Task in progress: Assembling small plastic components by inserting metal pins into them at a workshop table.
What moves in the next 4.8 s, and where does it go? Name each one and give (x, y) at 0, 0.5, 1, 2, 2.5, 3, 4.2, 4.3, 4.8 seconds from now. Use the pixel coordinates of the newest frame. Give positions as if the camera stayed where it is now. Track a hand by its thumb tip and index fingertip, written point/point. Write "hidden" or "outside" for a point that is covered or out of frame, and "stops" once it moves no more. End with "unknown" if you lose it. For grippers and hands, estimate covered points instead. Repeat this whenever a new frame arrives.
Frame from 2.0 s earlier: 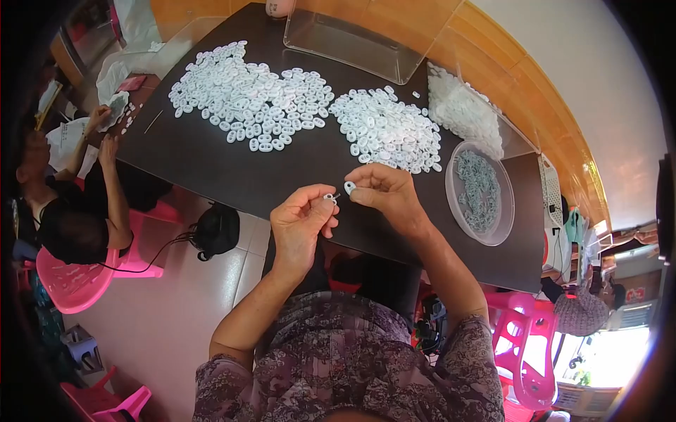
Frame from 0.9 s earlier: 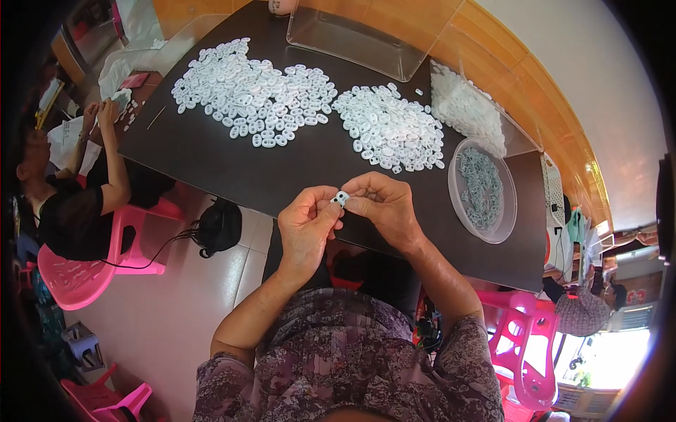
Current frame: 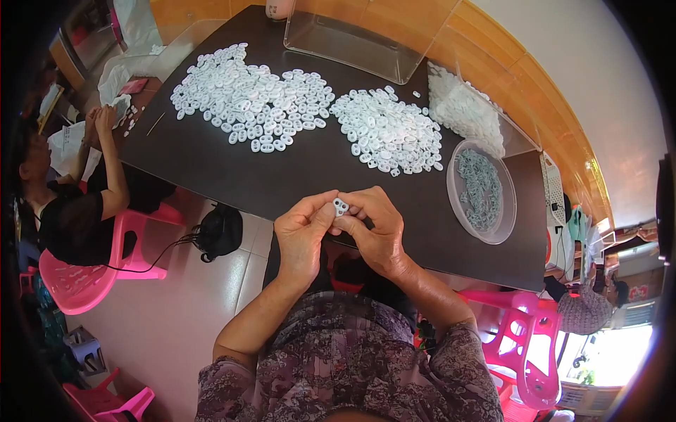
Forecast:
white oval two-hole plastic shell: (340, 206) (337, 210) (332, 213) (341, 221) (380, 206) (486, 118) hidden hidden hidden
small white plastic insert with metal pin: (339, 212) (338, 216) (334, 219) (341, 224) (379, 208) (486, 120) hidden hidden hidden
left hand: (330, 205)/(336, 194) (328, 214)/(333, 200) (320, 213)/(325, 202) (332, 222)/(336, 214) (340, 224)/(342, 197) (493, 322)/(510, 295) (435, 249)/(436, 235) (432, 244)/(434, 232) (376, 212)/(377, 208)
right hand: (341, 221)/(343, 199) (339, 225)/(340, 202) (331, 227)/(334, 203) (338, 223)/(346, 213) (382, 208)/(389, 205) (494, 116)/(493, 113) (497, 103)/(498, 103) (497, 101)/(496, 100) (502, 96)/(503, 94)

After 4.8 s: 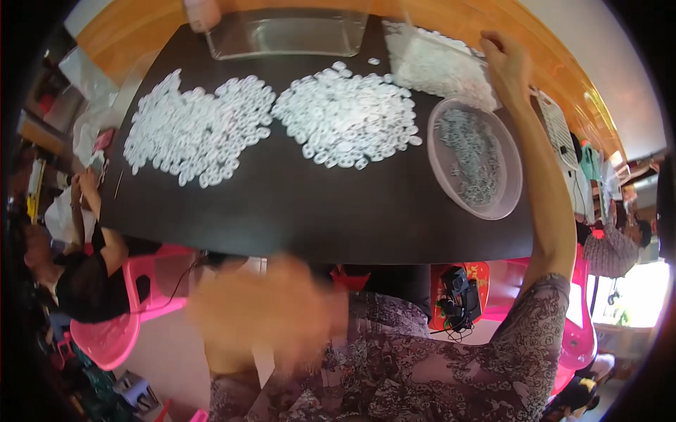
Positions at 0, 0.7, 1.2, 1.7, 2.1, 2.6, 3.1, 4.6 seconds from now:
small white plastic insert: hidden hidden hidden (335, 200) (326, 212) (303, 217) (307, 218) (307, 220)
left hand: (322, 249)/(327, 238) (306, 162)/(317, 153) (338, 179)/(337, 181) (328, 198)/(331, 201) (326, 217)/(328, 214) (306, 220)/(306, 211) (309, 220)/(306, 204) (311, 224)/(308, 210)
right hand: (483, 40)/(483, 38) (411, 183)/(409, 174) (382, 200)/(378, 194) (347, 206)/(343, 203) (336, 216)/(335, 216) (459, 161)/(459, 158) (456, 169)/(453, 164) (450, 150)/(448, 146)

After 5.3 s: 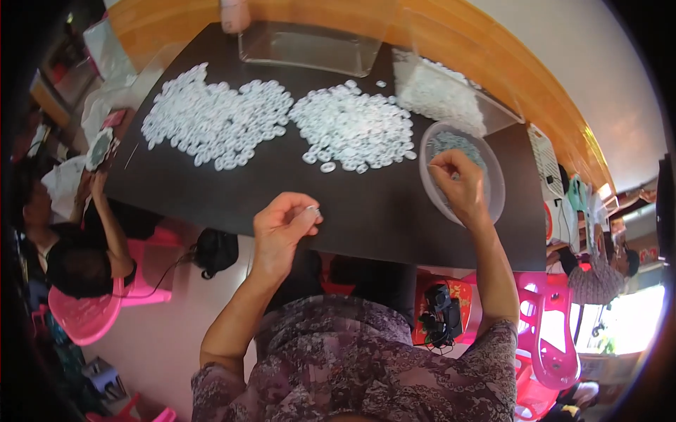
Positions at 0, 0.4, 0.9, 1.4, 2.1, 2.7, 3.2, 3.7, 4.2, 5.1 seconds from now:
small white plastic insert: (314, 210) (318, 220) (316, 223) (317, 224) (314, 215) (312, 215) (300, 208) stops
small metal pin: hidden (327, 218) (324, 222) (324, 224) (320, 214) (317, 213) (307, 206) stops
white oval two-hole plastic shell: (327, 167) (327, 167) (327, 167) (327, 167) (327, 167) (327, 167) (327, 167) (327, 167) (319, 186) (314, 211)
left hand: (313, 209)/(316, 205) (318, 218)/(321, 214) (318, 223)/(321, 221) (318, 225)/(321, 225) (317, 218)/(318, 215) (314, 218)/(317, 211) (299, 210)/(302, 203) (296, 211)/(300, 204) unknown
right hand: (433, 168)/(435, 166) (335, 220)/(334, 211) (331, 225)/(331, 215) (329, 227)/(329, 219) (326, 213)/(325, 208) (320, 212)/(323, 215) (340, 176)/(336, 169) (336, 185)/(331, 177) (326, 189)/(327, 181) (321, 216)/(315, 205)

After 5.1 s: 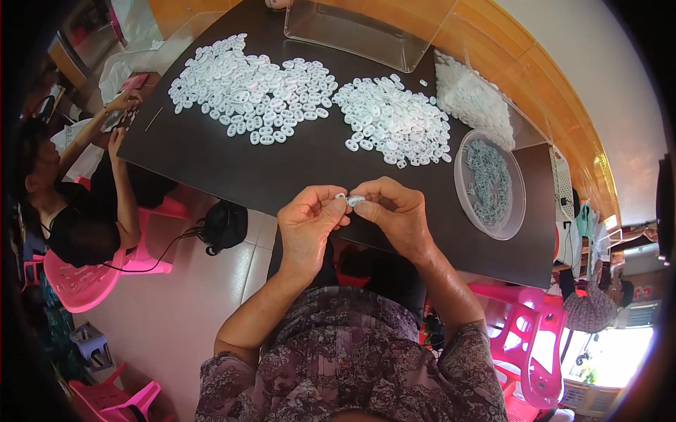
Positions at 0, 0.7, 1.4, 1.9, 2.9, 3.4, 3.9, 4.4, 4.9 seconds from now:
small white plastic insert: (341, 197) (345, 203) (344, 205) (345, 207) (357, 215) (357, 216) (356, 220) (357, 225) (354, 228)
white oval two-hole plastic shell: (356, 200) (360, 201) (360, 202) (355, 205) (358, 209) (357, 211) (358, 215) (360, 220) (355, 224)
left hand: (341, 198)/(343, 192) (346, 203)/(349, 198) (345, 207)/(348, 201) (347, 210)/(349, 205) (353, 214)/(355, 195) (355, 215)/(357, 196) (350, 216)/(353, 198) (349, 220)/(353, 200) (347, 222)/(351, 207)
right hand: (360, 206)/(355, 194) (363, 203)/(357, 192) (366, 203)/(361, 192) (362, 206)/(358, 196) (367, 210)/(362, 203) (365, 211)/(361, 204) (356, 229)/(361, 207) (355, 233)/(361, 212) (355, 231)/(359, 213)

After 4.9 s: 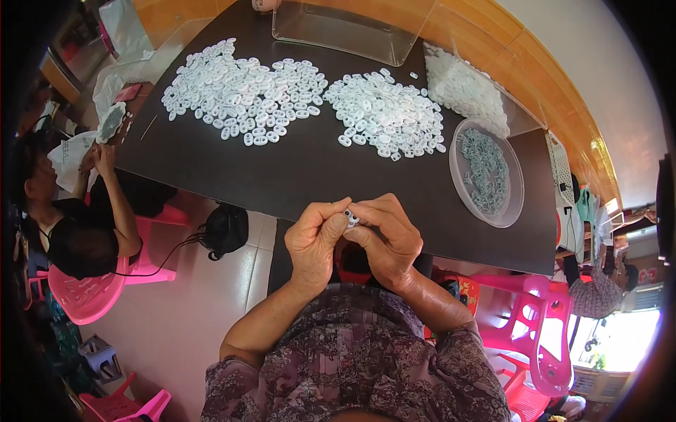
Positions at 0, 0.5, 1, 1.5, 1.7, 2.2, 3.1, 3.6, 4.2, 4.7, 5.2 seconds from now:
small white plastic insert: (351, 223) (350, 220) (346, 221) (347, 225) (347, 226) (346, 227) (434, 167) hidden hidden hidden hidden
white oval two-hole plastic shell: (351, 217) (352, 214) (346, 214) (347, 221) (347, 223) (346, 224) (434, 165) hidden hidden hidden hidden
left hand: (343, 217)/(347, 202) (341, 215)/(346, 198) (342, 221)/(344, 202) (340, 226)/(341, 210) (339, 227)/(339, 212) (338, 227)/(341, 211) (377, 271)/(399, 263) (430, 364)/(448, 332) (341, 153)/(342, 148) (334, 154)/(339, 147) (337, 152)/(338, 144)
right hand: (352, 226)/(355, 207) (350, 228)/(356, 209) (346, 227)/(351, 206) (341, 227)/(352, 213) (342, 227)/(351, 215) (339, 227)/(350, 214) (445, 169)/(446, 164) (516, 90)/(521, 82) (495, 150)/(497, 144) (471, 179)/(470, 174) (464, 173)/(463, 171)

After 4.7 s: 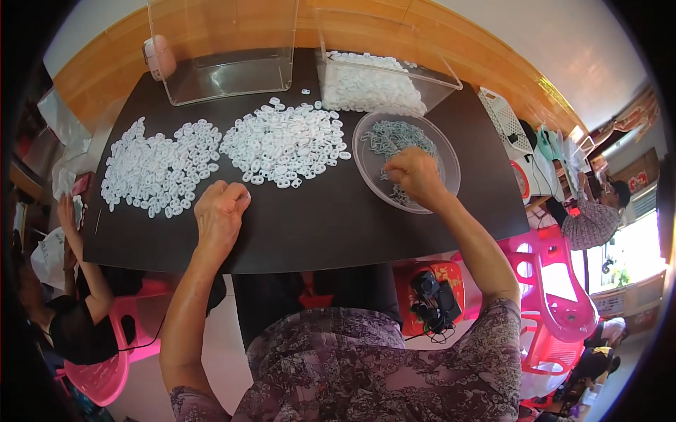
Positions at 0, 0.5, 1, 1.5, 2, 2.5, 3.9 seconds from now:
left hand: (243, 200)/(243, 193) (244, 197)/(242, 190) (255, 214)/(251, 208) outside outside outside (298, 193)/(295, 192)
right hand: (392, 172)/(389, 168) (383, 168)/(382, 166) (392, 163)/(392, 160) (388, 176)/(391, 171) (388, 161)/(389, 159) (383, 169)/(383, 166) (373, 166)/(377, 167)

